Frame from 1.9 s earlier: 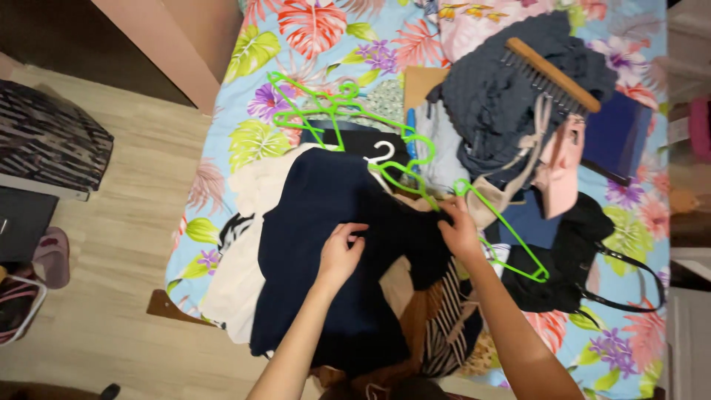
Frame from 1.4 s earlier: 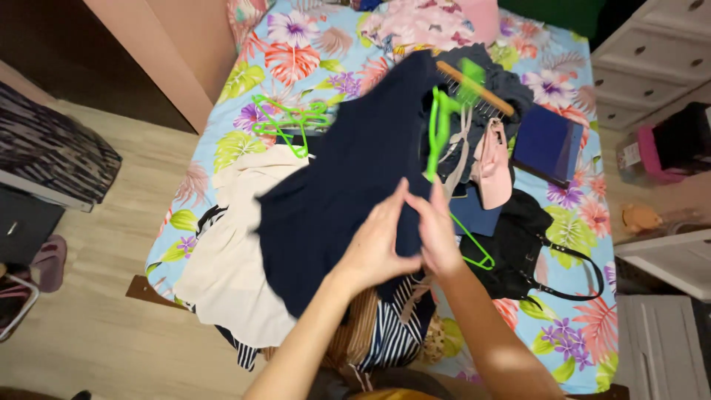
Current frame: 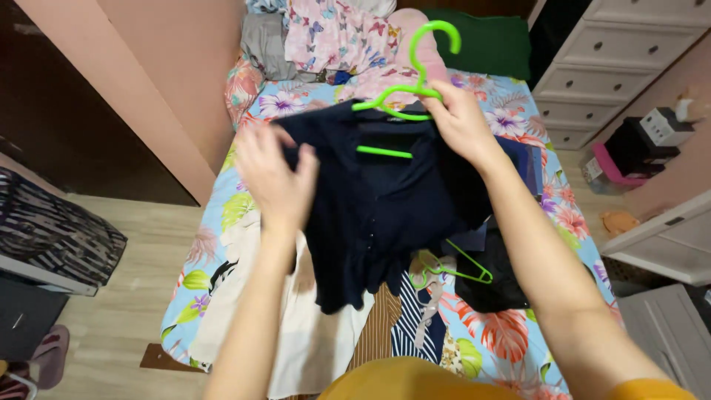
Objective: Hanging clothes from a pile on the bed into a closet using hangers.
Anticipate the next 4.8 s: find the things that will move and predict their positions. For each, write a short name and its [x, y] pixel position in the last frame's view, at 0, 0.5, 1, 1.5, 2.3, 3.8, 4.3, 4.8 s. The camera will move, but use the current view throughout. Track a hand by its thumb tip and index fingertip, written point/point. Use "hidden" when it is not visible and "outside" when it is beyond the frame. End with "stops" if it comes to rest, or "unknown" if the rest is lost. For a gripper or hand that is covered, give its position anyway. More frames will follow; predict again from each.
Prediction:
navy blue top: [372, 200] [398, 181] [343, 232] [241, 274] [231, 290] [329, 190] [301, 198] [389, 137]
green plastic hanger: [413, 89] [421, 62] [322, 145] [123, 260] [226, 246] [313, 174] [315, 157] [326, 162]
cream white blouse: [306, 322] [306, 322] [306, 322] [306, 322] [322, 281] [370, 306] [358, 308] [348, 292]
white plastic hanger: [350, 211] [350, 211] [350, 211] [350, 211] [347, 194] [327, 163] [314, 153] [309, 156]
left hand: [321, 151]/[297, 139] [344, 166]/[335, 174] [323, 152]/[315, 144] [76, 234]/[97, 244] [218, 228]/[233, 241] [293, 102]/[288, 140] [277, 88]/[277, 123] [280, 96]/[280, 128]
right hand: [418, 102]/[415, 100] [431, 71]/[431, 72] [332, 160]/[332, 144] [301, 202]/[295, 173] [362, 218]/[363, 224] [382, 137]/[388, 136] [353, 233]/[348, 212] [383, 231]/[380, 215]

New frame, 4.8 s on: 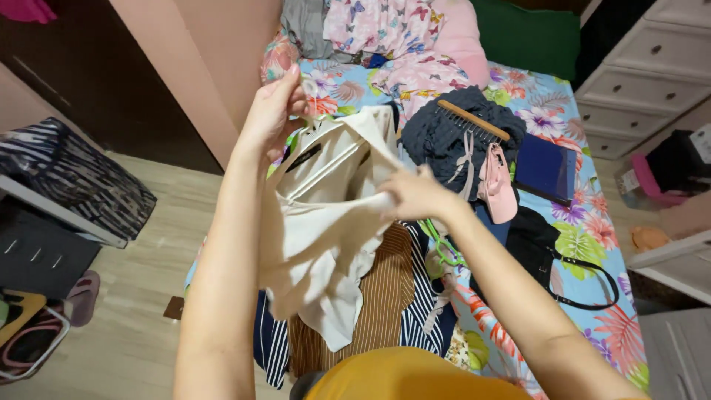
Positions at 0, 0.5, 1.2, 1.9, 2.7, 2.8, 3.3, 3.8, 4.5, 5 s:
navy blue top: [393, 114] [337, 168] [332, 293] [325, 300] [326, 296] [323, 297] [319, 298] [320, 296] [322, 298] [325, 306]
green plastic hanger: [331, 132] [341, 138] [437, 64] [386, 108] [384, 111] [383, 107] [373, 131] [380, 124] [376, 118] [371, 115]
cream white blouse: [328, 228] [340, 234] [390, 191] [375, 215] [373, 212] [372, 210] [365, 220] [369, 220] [359, 215] [362, 217]
white plastic hanger: [314, 122] [357, 139] [440, 99] [401, 131] [401, 132] [401, 130] [393, 145] [400, 141] [398, 139] [395, 138]
left hand: [294, 67]/[292, 98] [346, 79]/[335, 110] [340, 143]/[304, 125] [315, 144]/[312, 139] [324, 164]/[319, 154] [309, 169]/[304, 153] [305, 173]/[312, 171] [331, 164]/[331, 159] [307, 160]/[295, 165] [364, 171]/[342, 170]
right hand: [384, 211]/[383, 197] [365, 155]/[376, 124] [439, 117]/[445, 114] [407, 146]/[407, 142] [411, 144]/[406, 127] [410, 140]/[407, 127] [405, 154]/[395, 133] [406, 154]/[399, 135] [398, 152]/[395, 133] [401, 149]/[396, 133]

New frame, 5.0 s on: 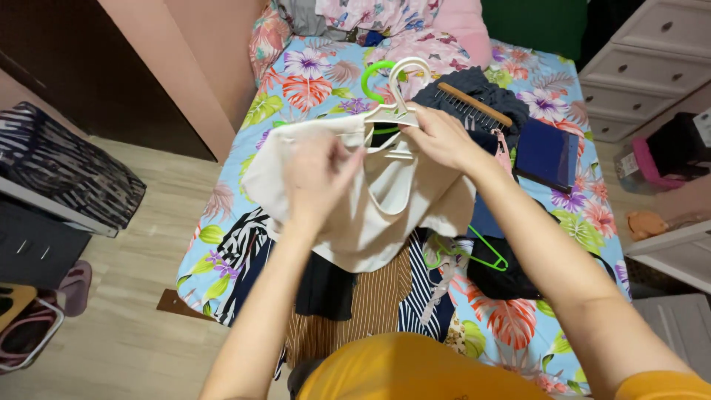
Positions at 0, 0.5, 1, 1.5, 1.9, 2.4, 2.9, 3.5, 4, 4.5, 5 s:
navy blue top: [325, 289] [327, 293] [325, 292] [331, 280] [573, 194] outside outside outside outside outside outside
green plastic hanger: [371, 89] [325, 85] [289, 65] [450, 68] [590, 139] outside outside outside outside outside hidden
cream white blouse: [361, 200] [360, 199] [357, 188] [400, 189] [478, 236] [636, 352] outside outside outside outside outside
white plastic hanger: [397, 113] [359, 106] [324, 88] [466, 97] [594, 171] outside outside outside outside outside hidden
left hand: [363, 150]/[340, 150] [342, 131]/[328, 130] [314, 116]/[296, 98] [447, 122]/[428, 105] [566, 182]/[541, 170] [654, 294]/[653, 256] outside outside outside outside unknown
right hand: [403, 125]/[397, 108] [409, 128]/[412, 104] [477, 126]/[477, 122] [533, 132]/[552, 131] [635, 206]/[654, 199] outside outside outside outside outside unknown

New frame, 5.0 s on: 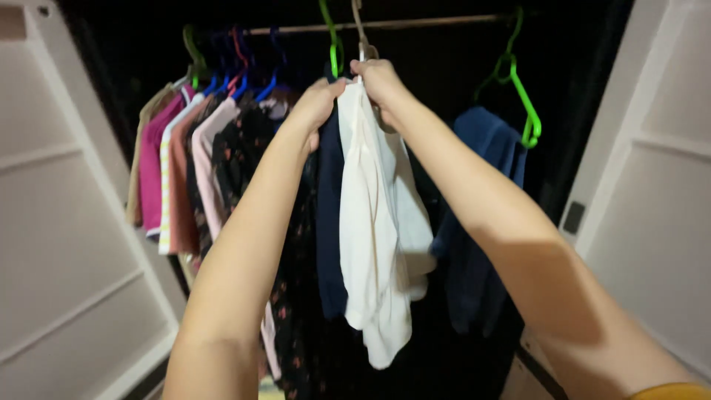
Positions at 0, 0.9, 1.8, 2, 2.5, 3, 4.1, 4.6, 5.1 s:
navy blue top: [330, 211] [301, 197] [410, 208] [440, 215] [455, 206] [455, 206] [455, 206] hidden hidden
green plastic hanger: [333, 50] [322, 57] [431, 59] [444, 63] [447, 65] [452, 67] [452, 67] hidden hidden
cream white blouse: [375, 222] [351, 198] [455, 207] [500, 210] [495, 213] [495, 213] [495, 213] hidden hidden
white plastic hanger: [363, 47] [348, 55] [455, 59] [466, 60] [466, 65] [466, 72] [466, 72] hidden hidden
black floral dress on blue hanger: [261, 178] [261, 178] [261, 178] [261, 178] [338, 216] [395, 216] [416, 282] stops
left hand: [344, 82]/[348, 84] [325, 79]/[334, 88] [446, 93]/[433, 88] [458, 93]/[443, 87] [310, 98]/[280, 72] [398, 108]/[387, 102] [351, 184]/[336, 179] outside unknown
right hand: [352, 66]/[350, 79] [335, 72]/[332, 76] [463, 67]/[460, 71] [471, 65]/[468, 69] [429, 81]/[439, 55] [440, 106]/[434, 99] [373, 189]/[369, 163] [224, 394]/[214, 364] outside

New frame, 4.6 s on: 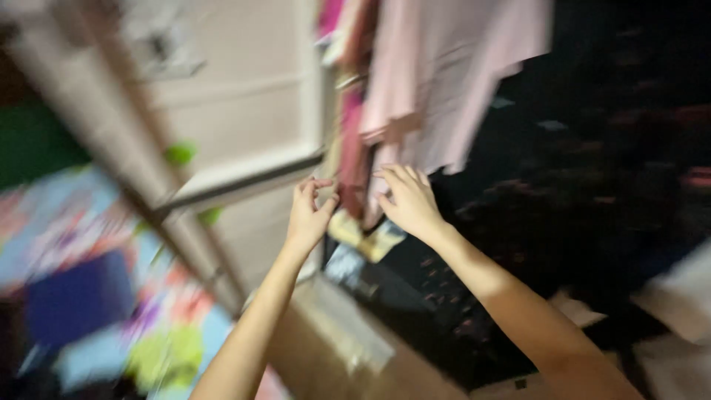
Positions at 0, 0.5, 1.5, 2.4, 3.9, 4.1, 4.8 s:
black handbag: hidden outside outside outside [363, 299] [375, 288] [424, 263]
folded grey and yellow star-print blanket: [367, 236] [367, 236] [367, 236] [367, 236] [429, 200] [471, 205] [515, 216]
left hand: [333, 198]/[325, 185] outside outside outside [330, 315]/[341, 315] [341, 298]/[354, 299] [389, 256]/[398, 258]
right hand: [376, 196]/[376, 174] outside/[197, 397] outside/[244, 391] outside/[224, 394] [444, 201]/[434, 201] [487, 219]/[478, 220] [430, 219]/[421, 218]

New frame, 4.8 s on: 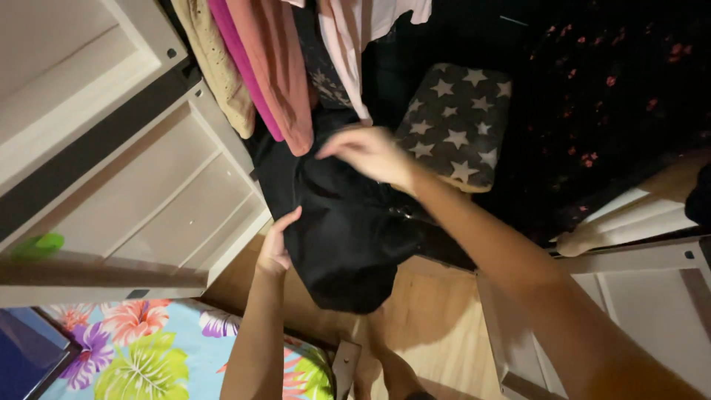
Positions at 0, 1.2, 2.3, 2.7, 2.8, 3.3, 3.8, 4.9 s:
black handbag: [339, 222] [307, 103] [357, 111] [360, 56] stops
folded grey and yellow star-print blanket: [455, 124] [455, 124] [455, 124] [432, 101] [430, 93] [407, 78] [361, 77] [324, 133]
left hand: [298, 209]/[313, 208] [318, 114]/[296, 82] [337, 156]/[332, 131] [390, 152]/[383, 150] [393, 126]/[395, 128] [381, 107]/[377, 106] [362, 97]/[340, 82] [307, 203]/[298, 188]
right hand: [341, 149]/[328, 151] [339, 21]/[336, 12] [361, 152]/[352, 149] [437, 103]/[465, 81] [432, 105]/[461, 89] [425, 95]/[434, 97] [356, 75]/[359, 83] [341, 189]/[337, 167]

